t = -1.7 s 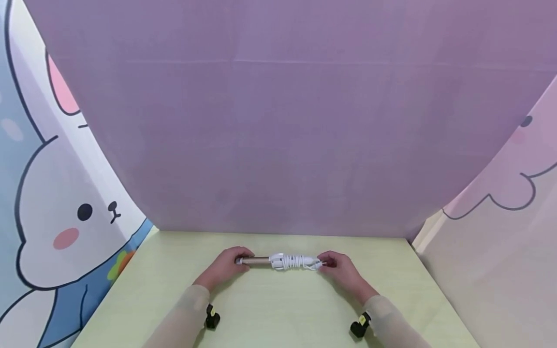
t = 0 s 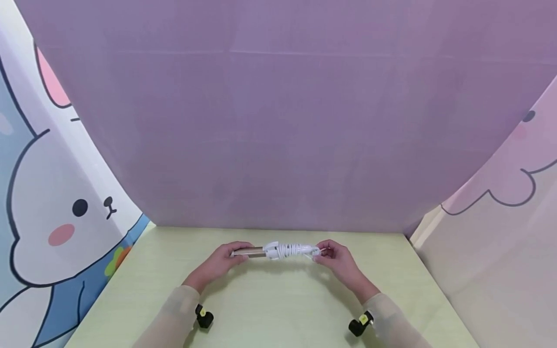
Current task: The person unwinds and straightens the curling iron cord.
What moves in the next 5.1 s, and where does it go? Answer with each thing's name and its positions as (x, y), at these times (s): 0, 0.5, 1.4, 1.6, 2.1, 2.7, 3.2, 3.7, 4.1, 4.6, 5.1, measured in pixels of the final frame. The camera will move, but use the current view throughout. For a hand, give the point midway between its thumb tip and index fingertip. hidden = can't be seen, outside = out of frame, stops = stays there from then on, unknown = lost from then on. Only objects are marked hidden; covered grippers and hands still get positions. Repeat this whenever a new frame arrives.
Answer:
right hand: (314, 254) (313, 254) (312, 258) (312, 260) (309, 261) (309, 263) (312, 258) (320, 242) (319, 249) (314, 264) (321, 242)

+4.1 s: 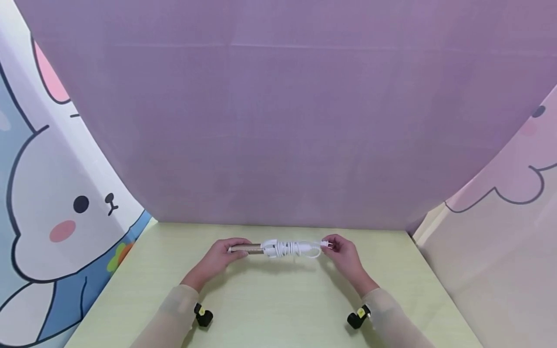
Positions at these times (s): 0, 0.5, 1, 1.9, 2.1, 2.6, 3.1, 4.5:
right hand: (321, 246) (315, 261) (323, 239) (325, 254) (325, 261) (323, 260) (308, 260) (316, 243)

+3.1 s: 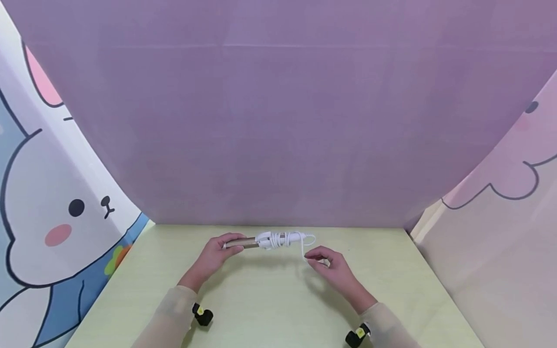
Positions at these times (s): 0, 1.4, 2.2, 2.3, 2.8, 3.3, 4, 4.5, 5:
right hand: (306, 259) (314, 242) (314, 239) (315, 237) (314, 242) (308, 256) (320, 231) (321, 233) (321, 243)

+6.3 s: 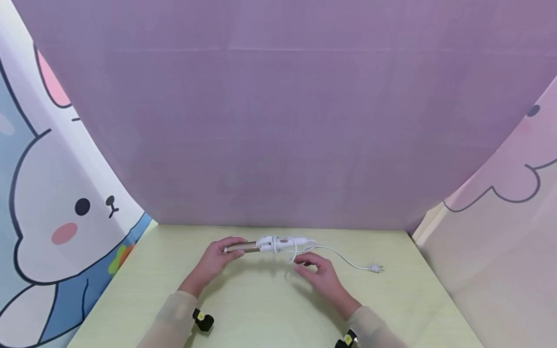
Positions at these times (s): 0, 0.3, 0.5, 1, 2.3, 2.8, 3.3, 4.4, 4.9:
right hand: (293, 265) (288, 268) (289, 269) (299, 258) (307, 254) (309, 248) (319, 230) (311, 263) (308, 259)

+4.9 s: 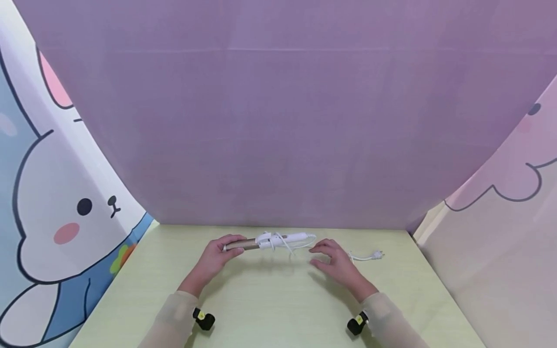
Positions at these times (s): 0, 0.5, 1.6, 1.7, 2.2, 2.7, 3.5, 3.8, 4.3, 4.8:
white and gold curling iron with cord: (269, 241) (271, 240) (272, 248) (272, 249) (270, 245) (267, 239) (273, 250) (273, 254) (265, 247) (248, 244)
left hand: (243, 245) (244, 245) (246, 250) (246, 251) (244, 248) (241, 245) (246, 253) (246, 255) (239, 250) (222, 248)
right hand: (308, 258) (295, 261) (310, 233) (312, 231) (308, 247) (300, 264) (319, 228) (325, 222) (325, 231) (328, 236)

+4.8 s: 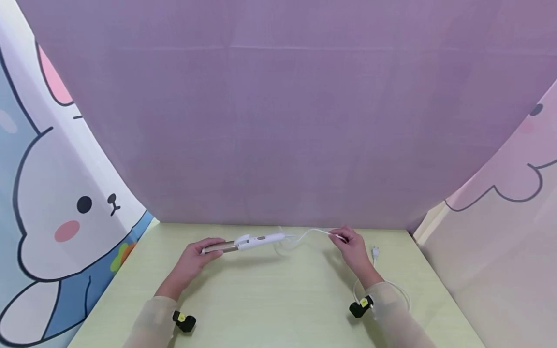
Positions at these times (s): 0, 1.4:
white and gold curling iron with cord: (248, 243) (229, 263)
left hand: (222, 247) (204, 263)
right hand: (329, 235) (332, 253)

